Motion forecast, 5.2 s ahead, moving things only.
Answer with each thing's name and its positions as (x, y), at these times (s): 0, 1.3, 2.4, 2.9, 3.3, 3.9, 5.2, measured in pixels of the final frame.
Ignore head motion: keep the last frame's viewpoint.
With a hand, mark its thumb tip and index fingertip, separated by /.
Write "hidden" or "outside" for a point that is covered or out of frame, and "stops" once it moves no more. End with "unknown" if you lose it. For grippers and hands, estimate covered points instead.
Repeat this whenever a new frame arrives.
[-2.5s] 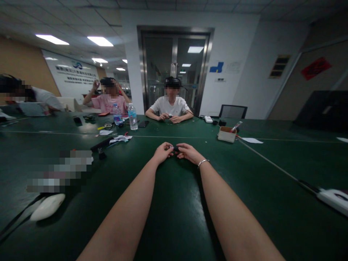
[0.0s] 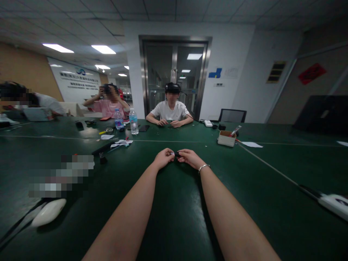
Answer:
left hand: (175, 155)/(173, 154) (175, 154)/(174, 156) (174, 153)/(174, 157) (174, 153)/(174, 157) (174, 150)/(172, 159) (172, 148)/(171, 159) (171, 149)/(171, 161)

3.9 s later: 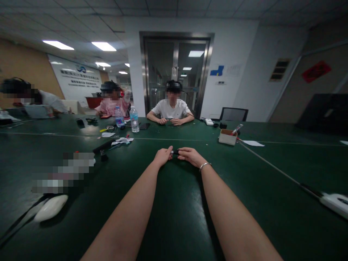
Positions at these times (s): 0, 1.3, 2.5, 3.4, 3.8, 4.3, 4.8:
left hand: (173, 146)/(172, 157) (172, 146)/(172, 158) (174, 151)/(174, 150) stops

